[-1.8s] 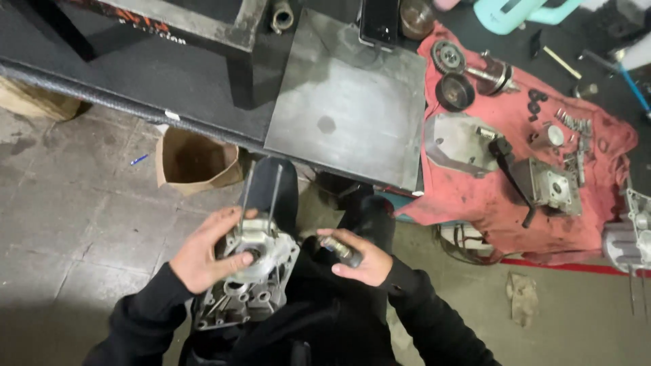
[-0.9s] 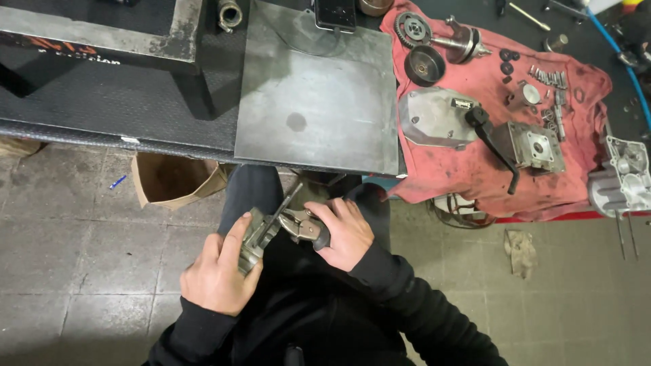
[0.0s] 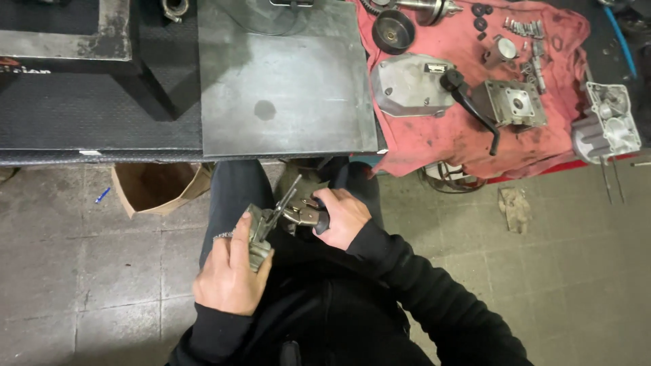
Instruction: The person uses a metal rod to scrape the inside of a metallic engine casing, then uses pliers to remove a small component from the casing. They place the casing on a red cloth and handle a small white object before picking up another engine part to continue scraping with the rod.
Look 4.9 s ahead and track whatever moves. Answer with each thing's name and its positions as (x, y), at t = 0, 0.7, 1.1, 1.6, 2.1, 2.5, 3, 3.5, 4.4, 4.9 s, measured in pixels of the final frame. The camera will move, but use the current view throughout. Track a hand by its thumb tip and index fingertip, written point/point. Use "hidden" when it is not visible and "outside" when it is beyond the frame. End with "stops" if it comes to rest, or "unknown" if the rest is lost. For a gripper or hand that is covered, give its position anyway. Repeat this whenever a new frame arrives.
aluminium engine casing half with long studs: (256, 239) (253, 296) (219, 248) (246, 267) (254, 265) (254, 264) (254, 266) (256, 236) (259, 253) (251, 290)
locking pliers with black and blue handles: (309, 215) (327, 237) (321, 230) (302, 226) (312, 227) (310, 228) (312, 227) (310, 222) (317, 231) (326, 255)
left hand: (268, 256)/(246, 217) (300, 264)/(297, 213) (307, 245)/(292, 203) (278, 245)/(286, 208) (282, 242)/(287, 219) (282, 245)/(288, 218) (280, 245)/(282, 214) (283, 265)/(244, 212) (269, 275)/(258, 228) (237, 325)/(272, 265)
right hand: (316, 227)/(315, 197) (328, 247)/(328, 216) (327, 241)/(326, 208) (309, 228)/(308, 198) (333, 244)/(314, 198) (331, 246)/(312, 199) (324, 237)/(326, 198) (326, 234)/(329, 210) (332, 236)/(334, 210) (342, 254)/(336, 228)

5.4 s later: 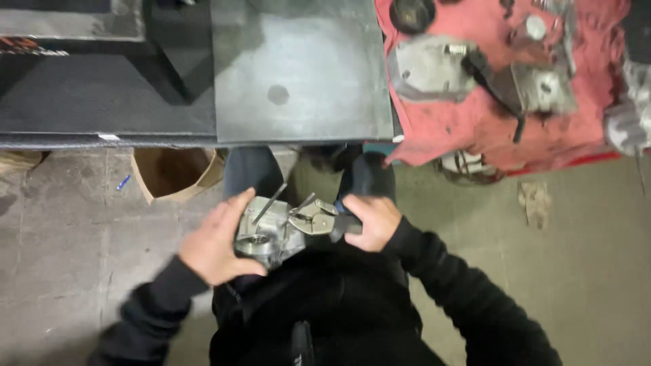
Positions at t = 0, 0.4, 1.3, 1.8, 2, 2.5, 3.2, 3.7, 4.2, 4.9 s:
aluminium engine casing half with long studs: (267, 234) (259, 284) (275, 298) (265, 305) (270, 305) (241, 276) (249, 241) (257, 219) (249, 214) (261, 232)
locking pliers with black and blue handles: (330, 220) (326, 256) (332, 283) (340, 293) (338, 279) (311, 270) (350, 227) (371, 206) (331, 216) (336, 219)
left hand: (259, 266)/(247, 191) (257, 273)/(296, 233) (299, 294)/(306, 277) (300, 320)/(307, 305) (297, 317)/(306, 301) (262, 243)/(275, 240) (245, 262)/(230, 201) (258, 243)/(226, 222) (259, 236)/(219, 220) (276, 267)/(264, 244)
right hand: (347, 236)/(346, 210) (336, 258)/(333, 226) (365, 299)/(353, 283) (366, 304)/(356, 293) (355, 286)/(352, 270) (345, 294)/(318, 246) (375, 254)/(345, 226) (370, 239)/(359, 219) (342, 245)/(329, 201) (344, 245)/(332, 205)

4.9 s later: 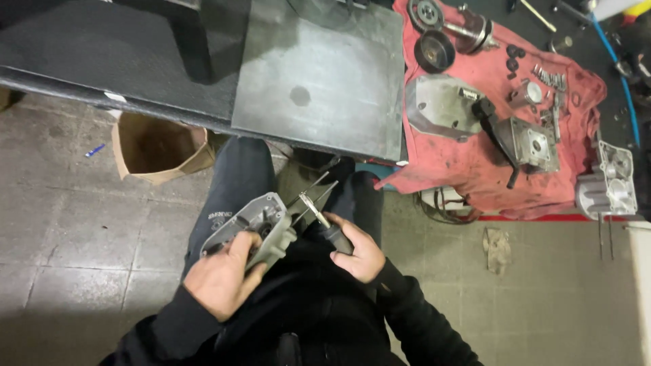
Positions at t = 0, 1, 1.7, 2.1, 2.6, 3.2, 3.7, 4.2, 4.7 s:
aluminium engine casing half with long studs: (254, 232) (231, 275) (258, 233) (262, 241) (254, 245) (260, 271) (263, 270) (255, 270) (272, 300)
locking pliers with black and blue handles: (330, 230) (321, 244) (316, 227) (313, 233) (321, 235) (324, 236) (316, 236) (312, 237) (327, 241)
left hand: (265, 270)/(255, 244) (261, 231)/(262, 218) (272, 245)/(244, 218) (284, 261)/(259, 231) (298, 267)/(280, 235) (269, 267)/(286, 221) (270, 273)/(270, 221) (261, 255)/(268, 224) (286, 287)/(308, 260)
right hand: (334, 256)/(328, 214) (326, 262)/(312, 222) (322, 256)/(316, 209) (318, 258)/(314, 213) (322, 254)/(329, 231) (321, 248)/(327, 222) (313, 243)/(320, 222) (311, 248)/(319, 234) (323, 230)/(324, 214)

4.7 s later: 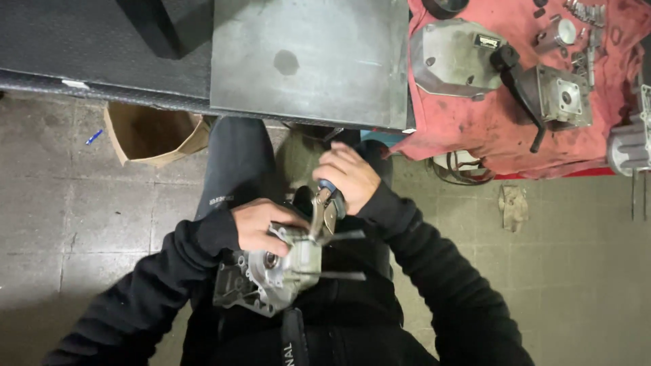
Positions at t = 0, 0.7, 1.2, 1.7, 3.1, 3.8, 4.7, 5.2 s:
aluminium engine casing half with long studs: (271, 270) (247, 233) (236, 244) (267, 237) (288, 213) (235, 188) (233, 205) (237, 192)
locking pliers with black and blue handles: (325, 207) (328, 212) (323, 231) (330, 259) (338, 234) (417, 204) (310, 72) (331, 64)
left hand: (284, 258)/(307, 228) (223, 249)/(263, 198) (253, 224)/(270, 191) (275, 217)/(306, 200) (278, 242)/(297, 194) (231, 219)/(206, 186) (224, 235)/(204, 202) (247, 229)/(214, 200)
right hand: (320, 195)/(321, 178) (336, 208)/(335, 180) (324, 224)/(326, 192) (345, 274)/(338, 236) (348, 272)/(344, 214) (399, 235)/(406, 180) (310, 123)/(329, 59) (300, 124)/(285, 127)

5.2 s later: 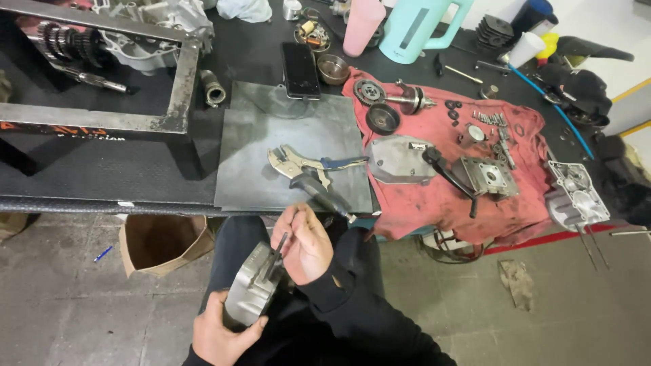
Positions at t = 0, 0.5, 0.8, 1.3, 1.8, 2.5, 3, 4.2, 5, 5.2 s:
aluminium engine casing half with long studs: (254, 285) (250, 313) (237, 291) (226, 276) (243, 283) (245, 285) (251, 286) (249, 353) (225, 252) (239, 263)
locking pliers with black and blue handles: (313, 177) (313, 177) (313, 177) (313, 174) (318, 280) (320, 276) (323, 276) (311, 352) (317, 253) (323, 263)
left hand: (262, 319)/(235, 294) (227, 332)/(234, 296) (218, 320)/(217, 286) (217, 304)/(204, 274) (250, 312)/(225, 282) (265, 315)/(243, 294) (271, 317)/(248, 296) outside/(276, 349) (248, 269)/(216, 259) (233, 285)/(208, 254)
right hand: (301, 216)/(291, 220) (305, 247)/(291, 256) (315, 216)/(320, 152) (343, 217)/(332, 149) (338, 320)/(320, 262) (340, 310)/(324, 259) (333, 304)/(333, 261) (321, 357)/(300, 316) (319, 276)/(325, 235) (324, 285)/(329, 244)

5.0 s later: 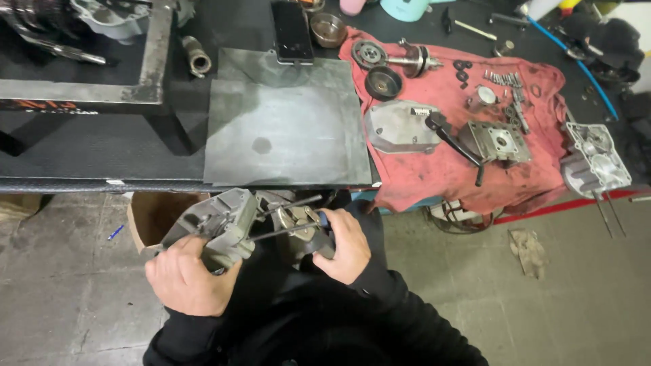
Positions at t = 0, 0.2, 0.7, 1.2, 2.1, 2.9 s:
aluminium engine casing half with long studs: (216, 230) (233, 241) (229, 300) (238, 261) (236, 250) (243, 269)
locking pliers with black and blue handles: (310, 230) (317, 241) (305, 281) (321, 242) (323, 250) (320, 260)
left hand: (241, 247)/(205, 237) (227, 263)/(200, 232) (222, 293)/(241, 259) (230, 272)/(215, 232) (241, 273)/(211, 244) (275, 288)/(261, 286)
right hand: (316, 253)/(321, 211) (321, 261)/(326, 220) (311, 294)/(301, 249) (322, 261)/(319, 223) (326, 283)/(310, 257) (329, 282)/(320, 239)

